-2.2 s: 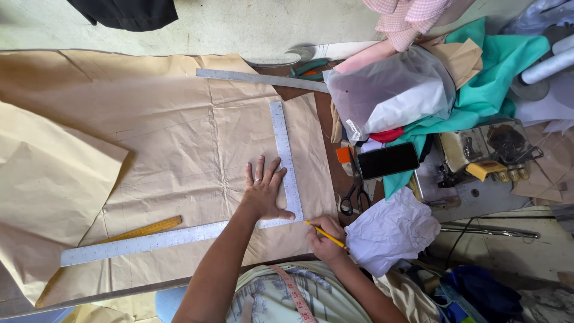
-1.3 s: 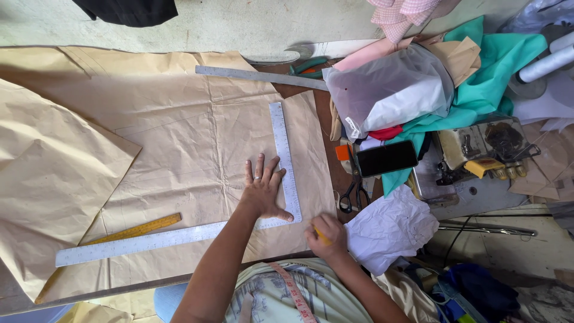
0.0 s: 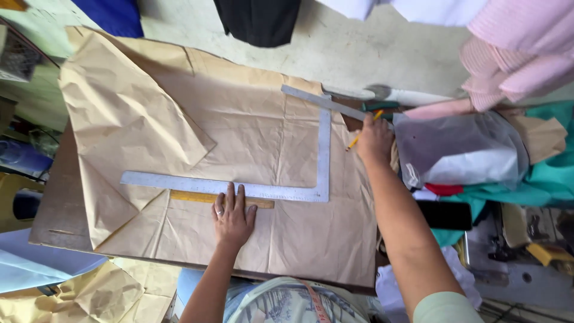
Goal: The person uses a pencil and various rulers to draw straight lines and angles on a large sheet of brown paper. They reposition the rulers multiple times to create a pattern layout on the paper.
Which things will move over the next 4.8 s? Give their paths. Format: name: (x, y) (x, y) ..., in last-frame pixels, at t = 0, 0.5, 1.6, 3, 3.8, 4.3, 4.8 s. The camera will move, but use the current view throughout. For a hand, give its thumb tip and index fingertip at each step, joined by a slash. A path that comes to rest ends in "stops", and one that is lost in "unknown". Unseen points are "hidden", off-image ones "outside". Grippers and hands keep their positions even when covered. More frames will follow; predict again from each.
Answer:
yellow pencil: (363, 131) (356, 122) (371, 259) (356, 266) stops
metal L-square ruler: (253, 190) (251, 179) stops
curved metal ruler: (336, 106) (323, 75) (294, 247) stops
left hand: (256, 207)/(242, 187) (254, 196)/(236, 176) (269, 242)/(226, 226) (277, 243)/(230, 225) stops
right hand: (360, 131)/(367, 115) (351, 112)/(348, 100) (357, 264)/(365, 246) (347, 264)/(351, 253) stops

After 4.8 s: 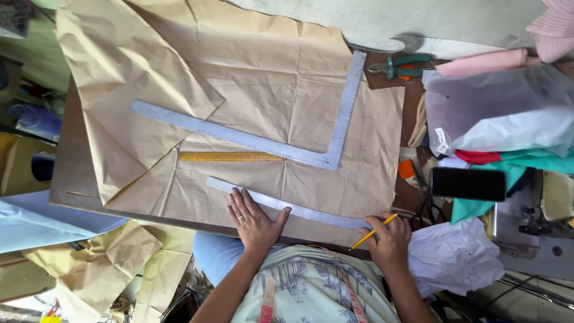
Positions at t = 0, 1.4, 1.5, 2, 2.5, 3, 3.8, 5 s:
yellow pencil: (373, 232) (370, 232) (372, 226) (299, 199) (383, 222) (373, 244) (379, 245) (398, 242)
curved metal ruler: (306, 213) (302, 211) (303, 211) (300, 209) (304, 212) (307, 222) (315, 228) (371, 138)
yellow wooden ruler: (231, 156) (231, 156) (231, 156) (231, 156) (231, 156) (231, 156) (222, 189) (302, 202)
crumpled white cloth: (453, 256) (453, 256) (453, 256) (453, 256) (453, 256) (453, 256) (466, 267) hidden
left hand: (290, 209)/(240, 190) (291, 211)/(243, 189) (292, 210)/(243, 189) (294, 209)/(244, 188) (292, 210)/(242, 189) (272, 193)/(248, 182) (234, 183)/(241, 177) (317, 206)/(321, 202)
right hand: (361, 230)/(366, 221) (359, 226)/(365, 213) (354, 217)/(351, 202) (283, 196)/(283, 196) (365, 217)/(364, 217) (361, 242)/(364, 226) (364, 255)/(368, 237) (389, 227)/(388, 216)

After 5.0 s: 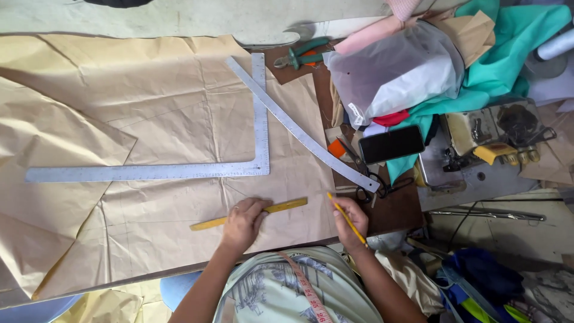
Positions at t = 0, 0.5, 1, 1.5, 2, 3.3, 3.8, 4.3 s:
yellow pencil: (348, 220) (338, 227) (332, 225) (346, 219) (335, 224) (331, 227) (326, 212) (324, 143)
yellow wooden ruler: (249, 214) (253, 215) (252, 216) (252, 215) (290, 186) (293, 171) (292, 167) (334, 186)
left hand: (267, 212)/(270, 206) (272, 214)/(273, 210) (272, 214)/(273, 210) (269, 218)/(274, 212) (297, 199)/(297, 199) (307, 203)/(286, 160) (306, 198)/(286, 157) (306, 208)/(291, 171)
right hand: (336, 210)/(333, 199) (319, 216)/(317, 212) (316, 214)/(315, 212) (322, 206)/(321, 206) (321, 214)/(319, 211) (318, 217)/(315, 215) (315, 208)/(315, 210) (307, 132)/(306, 133)

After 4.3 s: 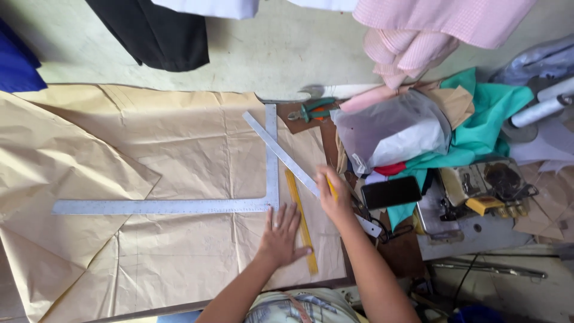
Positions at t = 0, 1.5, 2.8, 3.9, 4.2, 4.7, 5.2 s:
yellow pencil: (332, 188) (308, 225) (311, 229) (315, 225) (316, 224) (309, 229) (244, 158)
metal L-square ruler: (197, 206) (200, 211) (232, 170) (233, 170) (233, 169) (232, 168) (228, 170)
curved metal ruler: (305, 179) (332, 185) stops
left hand: (313, 248)/(300, 212) (198, 217)/(207, 202) (239, 188)/(226, 168) stops
right hand: (317, 177)/(316, 178) (298, 223)/(300, 213) (294, 228)/(312, 210) (296, 222)/(314, 206) (296, 222)/(314, 205) (300, 214)/(310, 197) (232, 158)/(234, 160)

